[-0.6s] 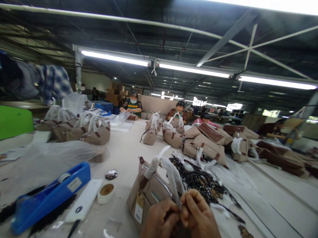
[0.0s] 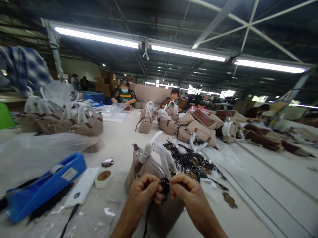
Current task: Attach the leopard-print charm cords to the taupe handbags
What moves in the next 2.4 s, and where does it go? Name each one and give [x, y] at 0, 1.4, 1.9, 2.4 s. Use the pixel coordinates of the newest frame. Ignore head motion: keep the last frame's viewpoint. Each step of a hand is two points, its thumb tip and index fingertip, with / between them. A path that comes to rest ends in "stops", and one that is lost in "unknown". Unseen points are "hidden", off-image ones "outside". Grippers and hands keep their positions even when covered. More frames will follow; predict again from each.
taupe handbag with white-wrapped handles: [153, 186] [152, 184] [146, 175] [146, 177]
leopard-print charm with black cord: [163, 190] [151, 212] [156, 204] [160, 196]

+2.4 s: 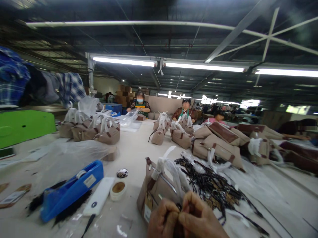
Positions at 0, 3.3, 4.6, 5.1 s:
taupe handbag with white-wrapped handles: [162, 197] [179, 146] stops
taupe handbag with white-wrapped handles: [181, 138] [170, 148] [165, 182] [165, 182]
leopard-print charm with black cord: hidden hidden [225, 222] [232, 208]
right hand: [181, 215]/[185, 212] [183, 137]/[183, 141] [229, 214]/[225, 210] [231, 199]/[227, 195]

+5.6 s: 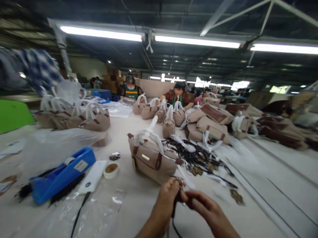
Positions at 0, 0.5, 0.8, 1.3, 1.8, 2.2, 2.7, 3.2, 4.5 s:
leopard-print charm with black cord: [178, 193] [167, 181] [161, 186] [161, 195] [164, 196] [160, 204] [162, 198] [165, 205] [164, 203]
left hand: [179, 181]/[185, 189] [171, 190]/[175, 196] [167, 192]/[168, 195] [160, 195]/[157, 182] [161, 200]/[166, 195] [162, 188]/[163, 195] [160, 190]/[161, 195] [163, 190]/[163, 196] [164, 193]/[158, 185]
right hand: [192, 199]/[185, 195] [174, 188]/[169, 185] [168, 191]/[167, 188] [165, 191]/[166, 189] [166, 187]/[167, 188] [164, 188]/[163, 190] [166, 186]/[167, 189] [165, 193]/[162, 186] [168, 191]/[167, 189]

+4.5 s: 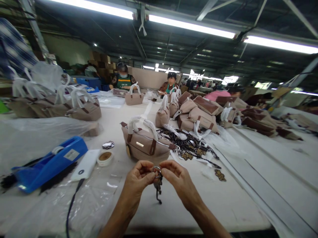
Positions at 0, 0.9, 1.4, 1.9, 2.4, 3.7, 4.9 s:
taupe handbag with white-wrapped handles: [145, 146] [144, 145] [142, 145] [141, 145] [139, 146] [137, 146] [140, 144]
leopard-print charm with black cord: [158, 180] [165, 160] [159, 153] [157, 151] [159, 152] [154, 155] [155, 157]
left hand: [158, 172]/[152, 167] [158, 139]/[157, 140] [159, 139]/[157, 143] [157, 139]/[155, 144] [157, 138]/[157, 142] [149, 145]/[150, 143] [150, 157]/[149, 154]
right hand: [161, 170]/[160, 169] [161, 144]/[162, 148] [164, 141]/[164, 145] [161, 139]/[161, 143] [161, 137]/[161, 142] [156, 147]/[155, 143] [207, 169]/[207, 166]

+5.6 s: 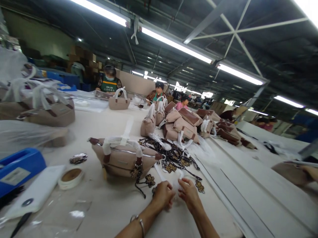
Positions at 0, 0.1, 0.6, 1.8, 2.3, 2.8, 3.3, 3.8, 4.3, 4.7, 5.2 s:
leopard-print charm with black cord: [138, 173] [138, 173] [138, 173] [138, 173] [138, 173] [138, 173] [137, 175] [137, 174] [137, 173] [135, 177] [139, 180]
bundle of white plastic fasteners: [179, 177] [178, 177] [185, 171] [186, 183] stops
left hand: [174, 194]/[175, 192] [174, 194]/[174, 200] [174, 208]/[172, 219] [149, 201]/[148, 208] [145, 196]/[145, 187] [142, 184]/[140, 191] [135, 173]/[135, 170] [135, 172]/[136, 171] [136, 173]/[136, 170] [134, 169]/[132, 174] [132, 171]/[131, 169]
right hand: [178, 178]/[181, 180] [179, 176]/[181, 178] [186, 180]/[184, 179] [159, 177]/[157, 171] [150, 179]/[148, 178] [144, 186]/[143, 188] [143, 170]/[142, 174] [144, 172]/[143, 176] [142, 171]/[140, 174] [142, 171]/[139, 170] [141, 170]/[140, 173]

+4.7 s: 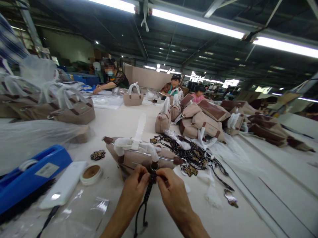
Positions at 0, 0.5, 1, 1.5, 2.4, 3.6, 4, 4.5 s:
leopard-print charm with black cord: [151, 180] [156, 185] [155, 177] [150, 176] [155, 174] [155, 177] [154, 180] [154, 180]
left hand: [149, 173]/[148, 178] [147, 175]/[146, 172] [151, 170]/[152, 168] [149, 168]/[152, 168] [148, 166]/[150, 169] [150, 168]/[151, 165] [151, 167]/[147, 162] [150, 168]/[151, 166]
right hand: [159, 177]/[155, 175] [157, 177]/[157, 179] [159, 171]/[159, 174] [156, 169]/[154, 174] [160, 168]/[157, 167] [162, 166]/[158, 164] [158, 166]/[154, 168] [156, 165]/[153, 169]

